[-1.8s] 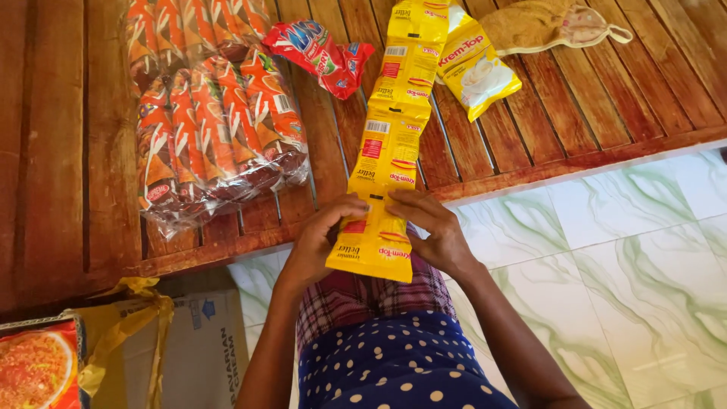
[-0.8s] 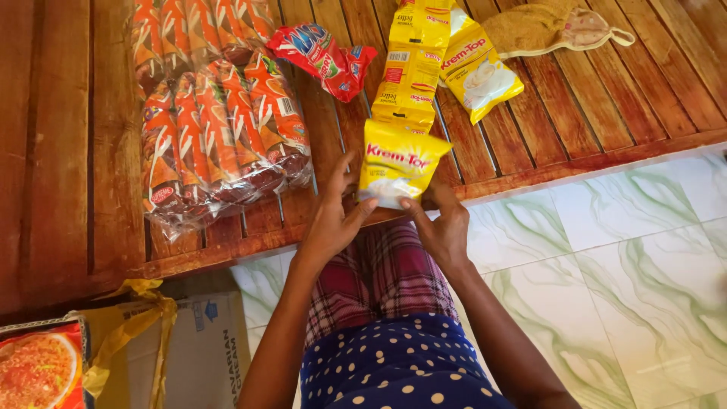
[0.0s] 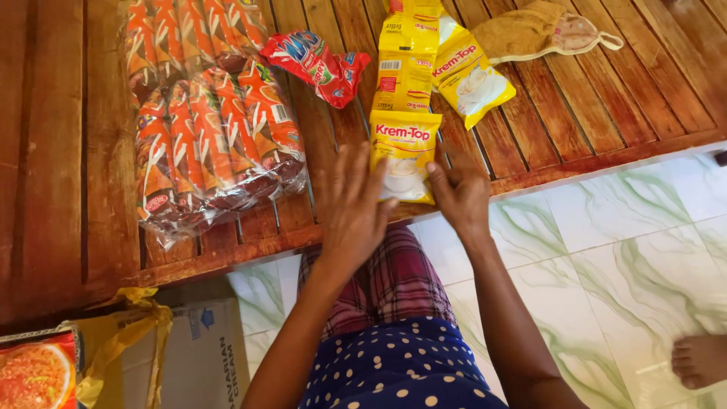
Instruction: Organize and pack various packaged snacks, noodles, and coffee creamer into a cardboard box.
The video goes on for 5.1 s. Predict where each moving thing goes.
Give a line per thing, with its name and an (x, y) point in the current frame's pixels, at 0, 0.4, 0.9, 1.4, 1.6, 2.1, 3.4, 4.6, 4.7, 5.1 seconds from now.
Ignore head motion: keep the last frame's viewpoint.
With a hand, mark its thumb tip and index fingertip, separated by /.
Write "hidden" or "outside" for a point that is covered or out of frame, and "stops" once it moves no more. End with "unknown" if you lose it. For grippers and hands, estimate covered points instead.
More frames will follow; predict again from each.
strip of yellow Krem-Top creamer sachets: (407, 97) (408, 95) (407, 93) (405, 92) (403, 100) (390, 116) (407, 132) (405, 88) (402, 91) (392, 114)
left hand: (395, 196)/(381, 154) (417, 203)/(427, 162) (410, 201)/(420, 163) (401, 203)/(377, 155) (390, 204)/(373, 166) (373, 219)/(356, 186) (409, 62)/(373, 23) outside outside (392, 6)/(395, 7)
right hand: (429, 166)/(440, 161) (430, 117)/(438, 107) (429, 113)/(433, 114) (426, 161)/(427, 138) (418, 173)/(420, 153) (443, 142)/(448, 121) (442, 41)/(443, 37) (407, 67)/(395, 43) (411, 44)/(404, 16) (432, 16)/(412, 13)

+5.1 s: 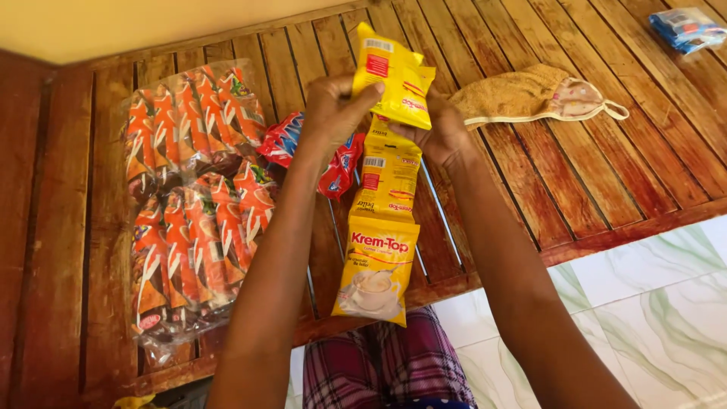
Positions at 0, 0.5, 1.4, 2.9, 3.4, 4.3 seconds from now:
strip of yellow Krem-Top creamer sachets: (386, 182) (387, 187) (389, 176) (392, 171) stops
left hand: (381, 89)/(384, 88) (375, 147)/(365, 135) (339, 110)/(358, 114) (425, 221)/(412, 186) (390, 163)/(391, 143) (400, 191)/(400, 163)
right hand: (422, 87)/(403, 84) (418, 111)/(416, 102) (408, 133)/(399, 106) (389, 132)/(401, 111) (439, 104)/(439, 111) (423, 86)/(424, 92)

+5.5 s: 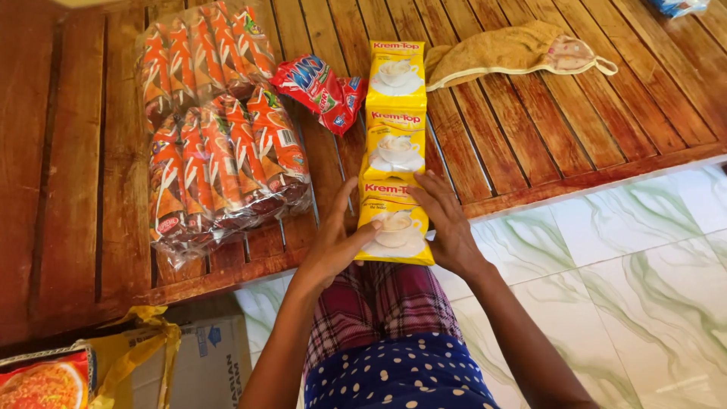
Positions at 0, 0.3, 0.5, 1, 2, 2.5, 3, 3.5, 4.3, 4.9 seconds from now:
strip of yellow Krem-Top creamer sachets: (395, 153) (397, 152) (400, 147) (402, 129) (399, 129) (402, 134) (387, 157) (363, 158) (336, 163) (313, 107)
clear multipack of orange snack packets: (222, 127) (222, 127) (222, 127) (222, 127) (222, 127) (222, 127) (222, 127) (197, 127) (140, 92) (140, 92)
left hand: (379, 224)/(356, 182) (358, 218)/(369, 194) (363, 245)/(358, 198) (380, 171)/(369, 152) (384, 135)/(366, 137) (386, 143)/(369, 140) (359, 240)/(361, 207) (267, 226)/(282, 208) (293, 196)/(264, 168) (310, 115)/(240, 40)
right hand: (404, 235)/(409, 186) (413, 227)/(418, 189) (417, 216)/(421, 186) (427, 166)/(432, 151) (425, 133)/(432, 147) (428, 143)/(427, 136) (435, 190)/(423, 166) (398, 165)/(386, 127) (372, 154)/(356, 113) (312, 110)/(296, 46)

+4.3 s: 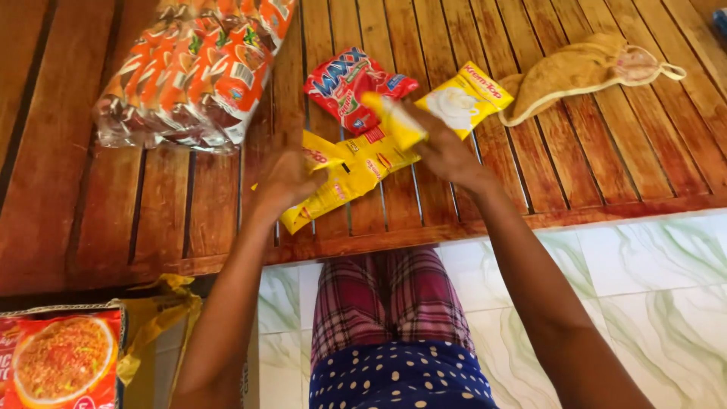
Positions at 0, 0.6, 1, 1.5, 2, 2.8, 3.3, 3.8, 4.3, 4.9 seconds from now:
strip of yellow Krem-Top creamer sachets: (377, 153) (392, 86) (373, 93) (372, 91) (382, 171) (373, 170) (383, 164) (423, 154) (457, 147) (448, 151)
left hand: (331, 181)/(307, 151) (389, 94)/(333, 17) (265, 79)/(188, 18) (296, 182)/(297, 167) (286, 199)/(270, 191) (272, 190)/(249, 174) (271, 191)/(235, 170) (352, 170)/(322, 131) (449, 203)/(433, 146) (420, 182)/(410, 125)
right hand: (413, 149)/(403, 107) (397, 87)/(384, 27) (423, 22)/outside outside (499, 129)/(513, 113) (468, 128)/(482, 97) (330, 237)/(332, 177) (347, 224)/(370, 159) (487, 173)/(493, 153) (528, 148)/(545, 144)

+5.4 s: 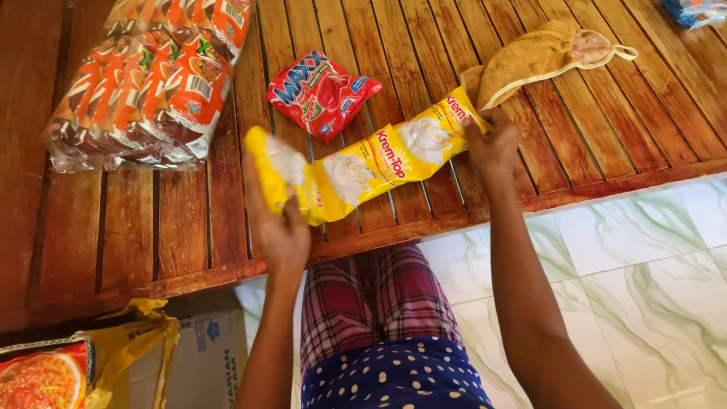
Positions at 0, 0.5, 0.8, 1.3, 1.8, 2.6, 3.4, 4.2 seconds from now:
strip of yellow Krem-Top creamer sachets: (363, 168) (341, 172) (336, 176) (344, 168) (338, 146) (333, 146) (331, 127) (352, 141)
left hand: (292, 186)/(249, 157) (242, 217)/(202, 197) (287, 229)/(245, 186) (316, 215)/(304, 160) (296, 175)/(292, 137) (292, 179)/(281, 146) (305, 175)/(275, 130) (320, 226)/(266, 168)
right hand: (468, 118)/(477, 117) (453, 134)/(464, 132) (434, 161)/(442, 109) (406, 185)/(389, 138) (384, 176)/(375, 118) (387, 152)/(376, 121) (381, 118)/(370, 106) (417, 121)/(409, 95)

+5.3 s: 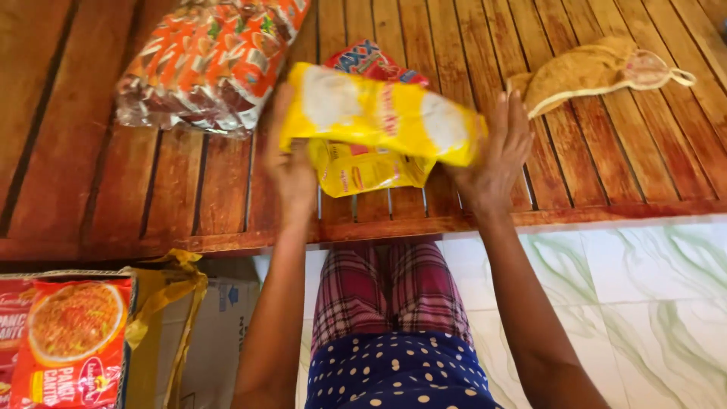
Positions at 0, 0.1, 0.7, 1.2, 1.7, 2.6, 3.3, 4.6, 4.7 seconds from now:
strip of yellow Krem-Top creamer sachets: (377, 127) (359, 132) (318, 153) (373, 164) (389, 168) (398, 159) (335, 162) (291, 169) (291, 171)
left hand: (310, 134)/(295, 94) (284, 127)/(257, 95) (217, 171)/(223, 151) (199, 183)/(209, 156) (297, 209)/(279, 160) (344, 196)/(336, 130) (275, 134)/(287, 123) (317, 185)/(306, 132) (327, 197)/(310, 138)
right hand: (441, 146)/(503, 96) (428, 158)/(491, 103) (430, 150)/(439, 127) (563, 126)/(569, 114) (570, 143)/(581, 147) (566, 111)/(581, 104) (406, 94)/(422, 84) (374, 173)/(373, 160) (386, 154)/(385, 141)

